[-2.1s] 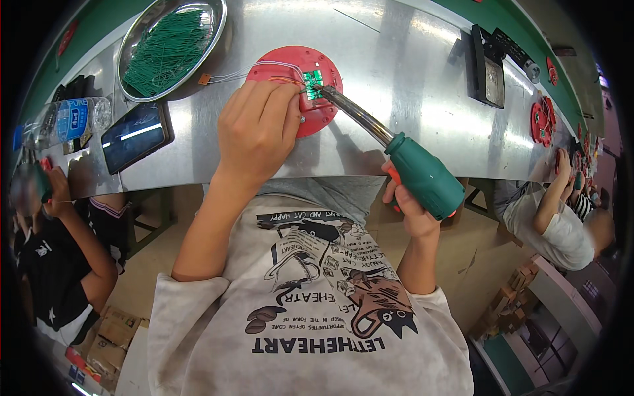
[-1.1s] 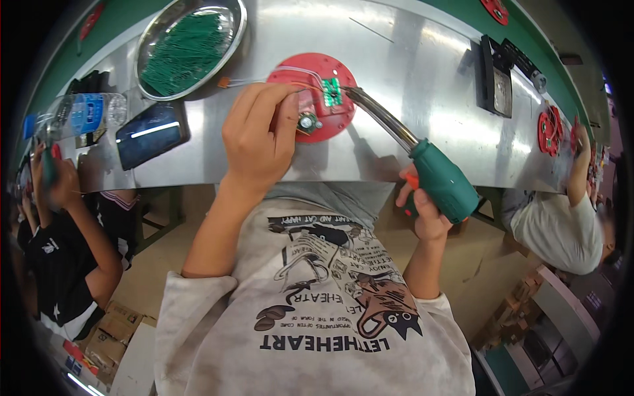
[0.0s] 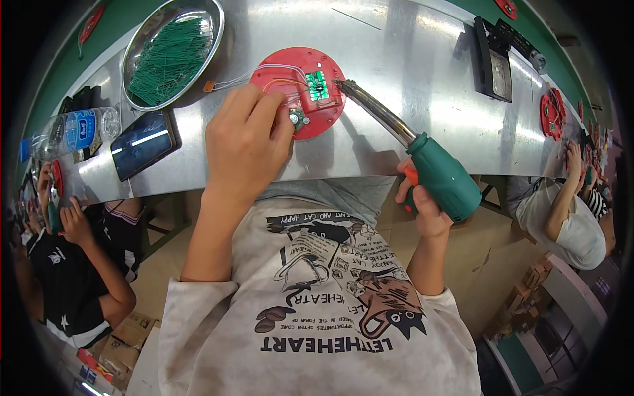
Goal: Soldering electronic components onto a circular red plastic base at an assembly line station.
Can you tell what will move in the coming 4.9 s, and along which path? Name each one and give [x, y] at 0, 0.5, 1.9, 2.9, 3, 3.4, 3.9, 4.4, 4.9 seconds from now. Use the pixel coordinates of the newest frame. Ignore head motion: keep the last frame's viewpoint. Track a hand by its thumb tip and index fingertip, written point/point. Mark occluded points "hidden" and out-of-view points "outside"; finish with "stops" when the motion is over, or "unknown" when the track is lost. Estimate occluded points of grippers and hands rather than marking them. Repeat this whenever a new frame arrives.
green soldering gun: [437, 170] [425, 170] [478, 143] [497, 170] [497, 172] [503, 173] [496, 178] [506, 178] [509, 164]
red round base with circuit board: hidden hidden hidden outside outside outside outside outside [337, 47]
left hand: [282, 113]/[282, 104] [291, 106]/[294, 97] [300, 105]/[301, 97] outside outside outside outside outside [336, 24]/[334, 25]
right hand: [416, 190]/[413, 151] [398, 187]/[404, 173] [455, 159]/[445, 133] [487, 171]/[477, 149] [486, 174]/[477, 152] [493, 171]/[484, 152] [486, 176]/[479, 156] [498, 175]/[486, 154] [502, 161]/[487, 140]

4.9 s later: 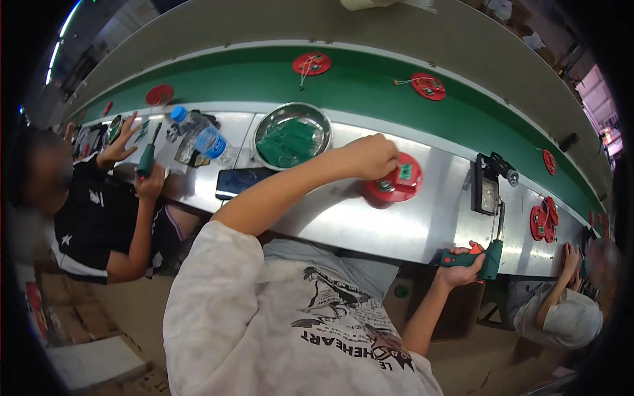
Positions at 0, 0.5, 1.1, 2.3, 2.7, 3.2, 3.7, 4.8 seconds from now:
green soldering gun: [491, 257] [492, 248] [488, 252] [416, 262] [418, 261] [439, 250] [447, 245] [441, 240]
red round base with circuit board: [392, 176] [368, 186] stops
thin green wire: hidden hidden [333, 149] [370, 190] [372, 190] [372, 188] hidden hidden
left hand: [394, 163]/[392, 163] [305, 150]/[311, 136] [329, 156]/[332, 150] [361, 192]/[365, 186] [362, 194]/[367, 188] [363, 192]/[367, 188] [364, 194]/[366, 189] [363, 188]/[366, 180]
right hand: [485, 256]/[476, 243] [483, 249]/[472, 240] [477, 258]/[470, 244] [395, 267]/[403, 257] [397, 268]/[403, 259] [421, 255]/[419, 245] [435, 250]/[427, 239] [429, 246]/[428, 230]

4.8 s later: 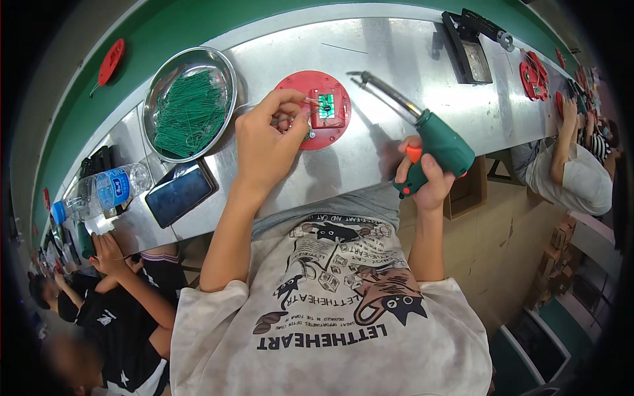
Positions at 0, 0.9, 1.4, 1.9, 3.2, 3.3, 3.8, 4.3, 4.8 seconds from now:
green soldering gun: [442, 141] [414, 171] [435, 166] [459, 154] [484, 140] [484, 140] [484, 129] [492, 143] [488, 149]
red round base with circuit board: [312, 109] [312, 109] [312, 109] [313, 105] outside stops
red round base with circuit board: hidden hidden hidden hidden outside outside [316, 100] stops
red round base with circuit board: [111, 61] [111, 61] [111, 61] [111, 61] [111, 61] [111, 61] [111, 61] [111, 61] outside
left hand: [304, 114]/[303, 100] [305, 117]/[303, 98] [305, 117]/[303, 99] [301, 120]/[297, 96] outside outside [282, 101]/[277, 78] [153, 149]/[132, 153] outside
right hand: [429, 155]/[418, 130] [393, 189]/[396, 174] [410, 182]/[408, 158] [443, 167]/[432, 142] [466, 136]/[456, 124] [469, 138]/[459, 127] [472, 134]/[463, 124] [480, 149]/[469, 135] [475, 156]/[464, 138]

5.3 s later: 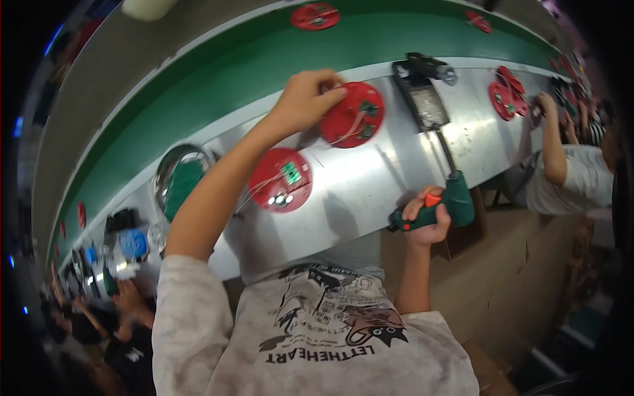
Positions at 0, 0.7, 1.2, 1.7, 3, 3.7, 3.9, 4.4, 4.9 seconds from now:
green soldering gun: [458, 197] [458, 186] [432, 197] [405, 209] [381, 196] [419, 174] [428, 170] stops
red round base with circuit board: [280, 180] [284, 179] [285, 177] [289, 179] [289, 179] [292, 178] [289, 183] [270, 196] [270, 196]
red round base with circuit board: [351, 114] [363, 129] stops
left hand: [341, 95]/[339, 87] [277, 187]/[278, 177] [284, 185]/[286, 179] [273, 178]/[273, 172] [288, 174]/[285, 171] [286, 173]/[284, 170] [285, 180]/[284, 175] [211, 186]/[209, 178] [206, 172]/[203, 167]
right hand: [443, 207]/[431, 191] [446, 197]/[430, 183] [420, 215]/[402, 196] [387, 228]/[383, 200] [370, 217]/[365, 196] [411, 186]/[393, 181] [421, 184]/[397, 177] stops

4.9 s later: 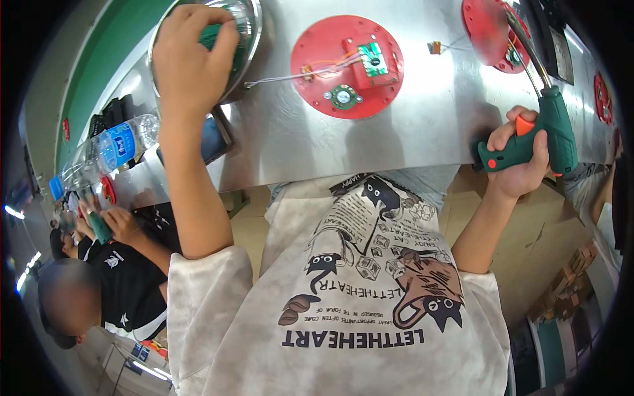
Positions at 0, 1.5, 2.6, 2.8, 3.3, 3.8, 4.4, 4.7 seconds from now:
green soldering gun: [556, 127] [551, 139] [474, 148] [476, 150] [505, 145] [488, 152] [481, 150] [481, 149]
left hand: [230, 22]/[226, 16] [225, 20]/[225, 18] [342, 69]/[342, 67] [343, 72]/[342, 69] [342, 68]/[341, 64] [347, 73]/[347, 64] stops
right hand: [545, 137]/[523, 110] [537, 143]/[520, 118] [452, 164]/[454, 140] [453, 165]/[456, 139] [476, 163]/[473, 125] [464, 167]/[462, 132] [457, 166]/[458, 134] [456, 165]/[457, 135]

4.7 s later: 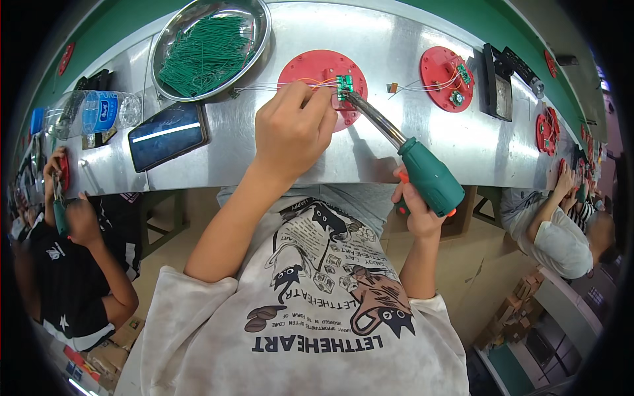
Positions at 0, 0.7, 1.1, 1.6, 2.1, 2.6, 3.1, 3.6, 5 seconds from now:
green soldering gun: [426, 172] [456, 170] [486, 158] [507, 170] [508, 176] [500, 166] [506, 165] stops
red round base with circuit board: [322, 91] [322, 91] [328, 89] [350, 89] outside stops
red round base with circuit board: [447, 79] [447, 79] [447, 79] [447, 79] [451, 81] [371, 89] [322, 91] stops
left hand: [326, 103]/[330, 92] [323, 104]/[326, 92] [321, 98]/[326, 89] [323, 97]/[353, 52] [457, 85]/[445, 72] [377, 83]/[371, 80] [290, 61]/[286, 46] [232, 37]/[234, 30] [235, 40]/[238, 30]
right hand: [404, 186]/[406, 161] [436, 178]/[438, 153] [470, 162]/[457, 144] [501, 173]/[488, 157] [499, 171]/[486, 158] [494, 161]/[480, 152] [498, 163]/[483, 152] stops

